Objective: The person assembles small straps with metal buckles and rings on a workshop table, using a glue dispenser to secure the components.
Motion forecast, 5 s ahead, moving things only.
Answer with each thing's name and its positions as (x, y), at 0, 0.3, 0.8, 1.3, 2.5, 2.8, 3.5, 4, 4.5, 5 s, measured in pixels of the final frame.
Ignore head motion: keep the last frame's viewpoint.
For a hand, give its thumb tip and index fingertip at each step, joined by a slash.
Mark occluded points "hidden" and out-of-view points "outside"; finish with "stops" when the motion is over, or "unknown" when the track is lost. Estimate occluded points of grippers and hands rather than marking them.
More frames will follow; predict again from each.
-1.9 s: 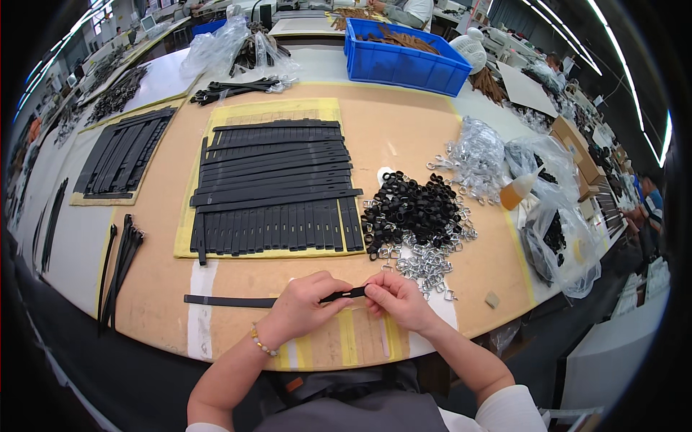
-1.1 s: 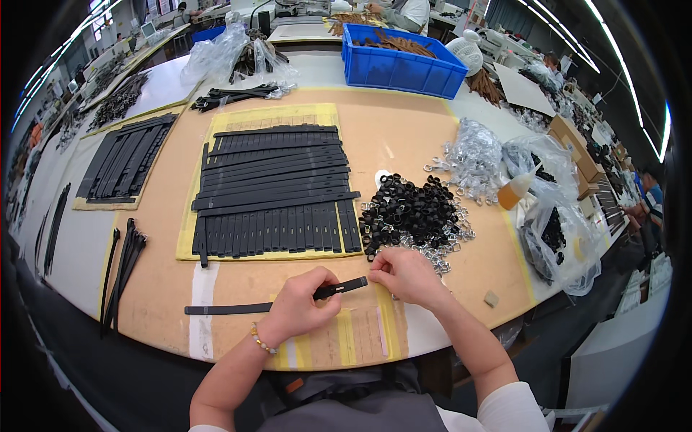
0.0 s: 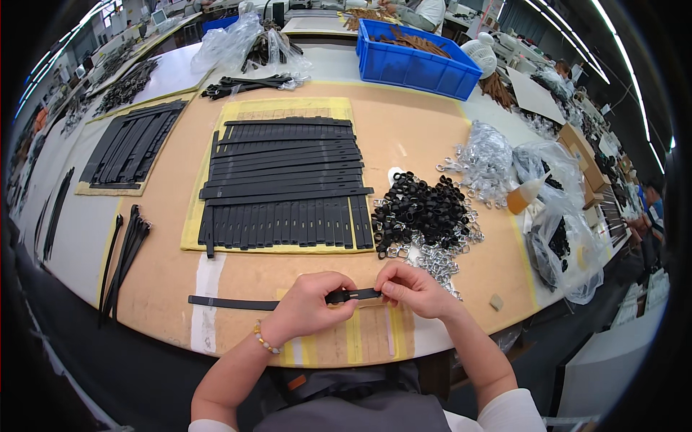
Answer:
black strap with buckle slot: (285, 306) (285, 307) (288, 311) (294, 303) (290, 309) (290, 309) (295, 311) stops
left hand: (354, 302)/(351, 290) (357, 312)/(356, 297) (357, 315)/(357, 300) (357, 304)/(351, 289) (355, 312)/(352, 298) (354, 313)/(352, 299) (352, 317)/(364, 292) (347, 311)/(344, 310) (347, 313)/(337, 317) (348, 315)/(337, 319)
right hand: (384, 284)/(378, 285) (367, 305)/(363, 302) (360, 309)/(366, 297) (393, 285)/(379, 279) (364, 303)/(366, 306) (364, 303)/(365, 306) (362, 308)/(363, 311) (372, 304)/(367, 309) (373, 305)/(365, 308) (377, 309)/(364, 313)

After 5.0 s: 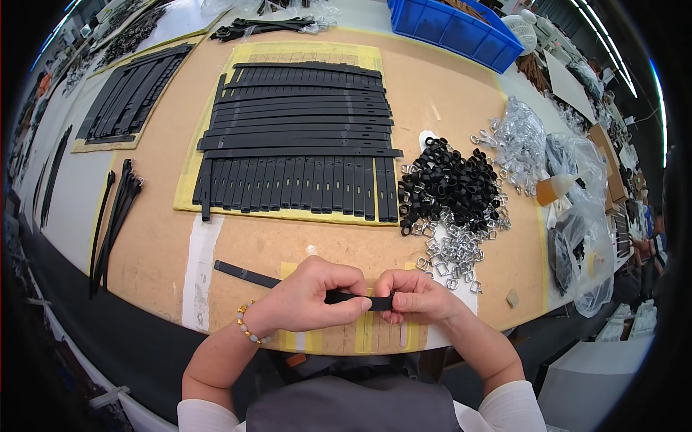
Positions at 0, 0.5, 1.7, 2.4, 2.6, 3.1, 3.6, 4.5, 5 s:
black strap with buckle slot: (305, 291) (303, 290) (123, 241) (118, 221) stops
small silver buckle: hidden hidden (147, 180) (145, 160) stops
flat black strap: (299, 147) (299, 147) (299, 147) (299, 147) (299, 147) (296, 148) (291, 150) (204, 167) (283, 141)
left hand: (365, 306)/(350, 308) (363, 304)/(351, 306) (141, 211)/(136, 203) (135, 184)/(113, 177) (161, 168)/(140, 148) (212, 161)/(201, 149) (208, 162)/(201, 163) (231, 166)/(235, 162) (246, 137)/(255, 152)
right hand: (397, 299)/(381, 300) (380, 308)/(377, 309) (376, 279)/(369, 266) (393, 193)/(389, 192) (399, 149)/(407, 142) (388, 151)/(397, 143) (317, 150)/(321, 140) (295, 172)/(294, 178) (373, 139)/(374, 144)

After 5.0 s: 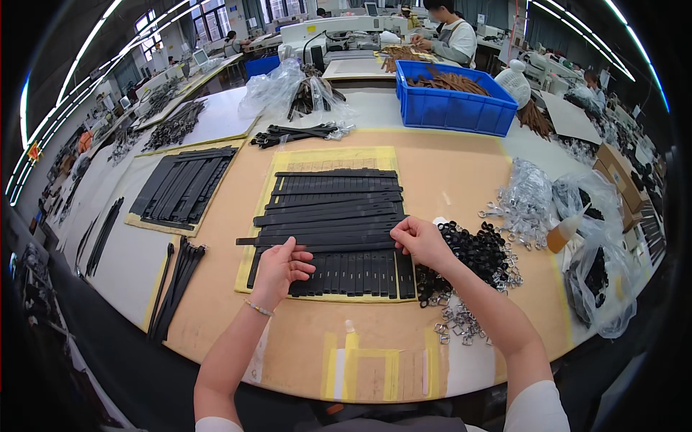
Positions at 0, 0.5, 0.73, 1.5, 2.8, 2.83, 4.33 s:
flat black strap: (322, 241) (331, 221) hidden hidden hidden hidden hidden
bunch of flat black straps: (335, 191) (335, 191) (331, 190) (338, 204) (332, 216) (333, 216) (330, 343)
left hand: (293, 239)/(300, 250) (327, 223)/(323, 211) (335, 207)/(325, 190) (303, 197)/(311, 188) (341, 217)/(322, 191) (340, 217)/(322, 192) (343, 360)/(338, 314)
right hand: (392, 233)/(394, 236) (393, 185)/(395, 180) (387, 178)/(388, 169) (386, 194)/(390, 191) (378, 222)/(384, 219) (379, 223)/(385, 219) (397, 296)/(409, 275)

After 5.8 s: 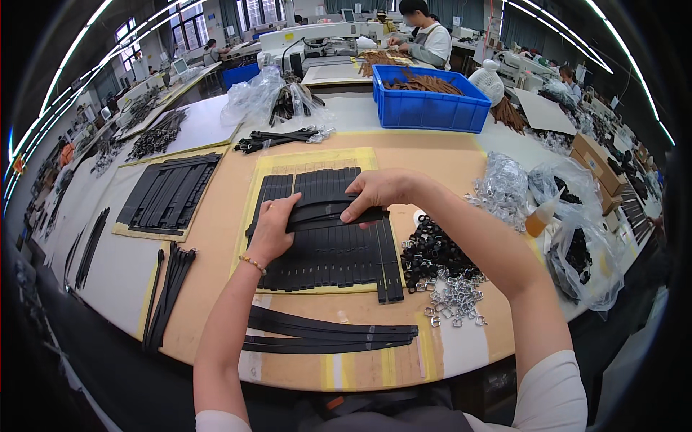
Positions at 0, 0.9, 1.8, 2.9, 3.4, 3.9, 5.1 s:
bunch of flat black straps: (319, 213) (326, 329) (337, 327) stops
flat black strap: (381, 257) (381, 257) (416, 236) (592, 300) (603, 296) (582, 282) (551, 318)
clear squeeze bottle with red label: hidden hidden hidden (627, 243) (627, 243) (627, 243) (523, 389)
left hand: (292, 229)/(302, 196) (317, 350)/(305, 305) (400, 274)/(392, 247) (463, 340)/(463, 347) (490, 341)/(491, 346) (485, 354)/(482, 355) (477, 393)/(477, 382)
right hand: (346, 222)/(353, 218) (401, 270)/(408, 267) (394, 244)/(404, 252) (514, 331)/(522, 322) (599, 292)/(599, 289) (609, 262)/(619, 267) (517, 407)/(513, 387)

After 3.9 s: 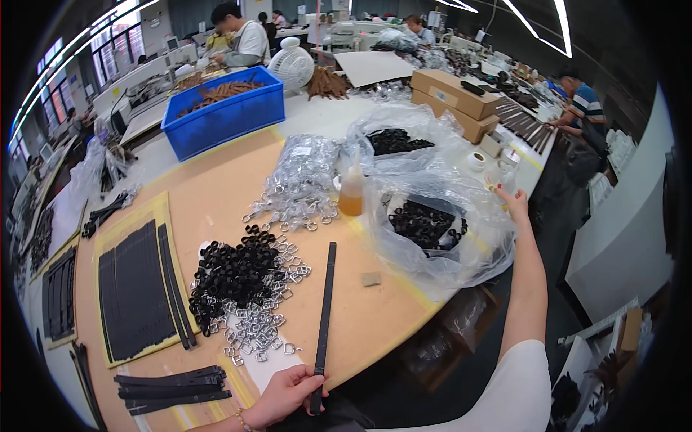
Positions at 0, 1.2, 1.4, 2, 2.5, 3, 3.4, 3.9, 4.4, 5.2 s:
flat black strap: (325, 321) (314, 365) (311, 374) (305, 377) (309, 377) (320, 377) (355, 387) (384, 370) (350, 318) (273, 341)
clear squeeze bottle with red label: (508, 164) (406, 400) (399, 409) (404, 411) (397, 392) (397, 378) (477, 343) (533, 201) (504, 182) hidden
left hand: (320, 379)/(326, 377) (339, 418)/(340, 403) (340, 419)/(340, 403) (338, 418)/(338, 402) (336, 420)/(335, 403) (336, 418)/(335, 402) (328, 410)/(331, 394) (314, 404)/(316, 392) (314, 404)/(315, 392) (326, 410)/(324, 387)
right hand: (498, 189)/(516, 187) (413, 416)/(404, 391) (405, 423)/(397, 400) (407, 422)/(408, 403) (398, 399)/(400, 387) (396, 382)/(395, 372) (474, 357)/(463, 324) (521, 197)/(523, 194) (491, 186)/(505, 187) (341, 262)/(336, 236)

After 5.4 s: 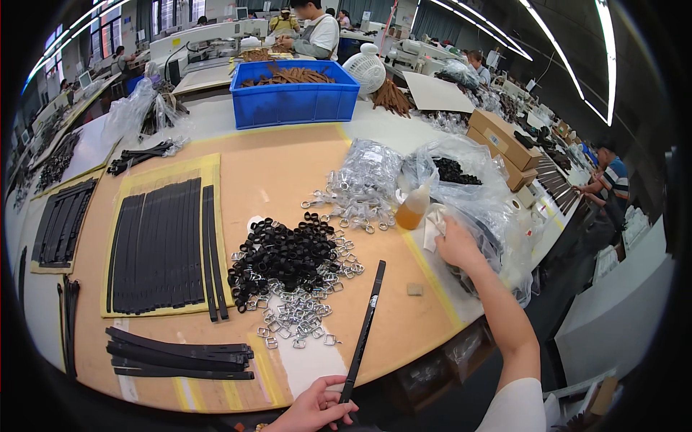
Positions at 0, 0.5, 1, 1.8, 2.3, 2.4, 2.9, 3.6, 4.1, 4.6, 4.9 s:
flat black strap: (367, 327) (364, 326) (366, 325) (364, 312) (366, 303) (366, 303) stops
crumpled white tissue: (436, 227) (435, 212) (442, 219) (389, 315) (391, 326) (392, 328) (359, 342) (362, 347) (377, 302) (381, 284) (364, 333)
left hand: (352, 405)/(349, 380) (347, 405)/(347, 375) (350, 402)/(350, 371) (344, 398)/(345, 382) (355, 390)/(351, 365) (357, 389)/(352, 362) (371, 390)/(364, 362) stops
right hand: (439, 237)/(445, 221) (430, 211)/(425, 203) (444, 225)/(445, 225) (398, 338)/(402, 324) (391, 337)/(395, 317) (392, 336)/(395, 318) (364, 343)/(358, 333) (366, 340)/(364, 335) (376, 306)/(374, 301) (380, 281)/(380, 278) (368, 318)/(367, 316)

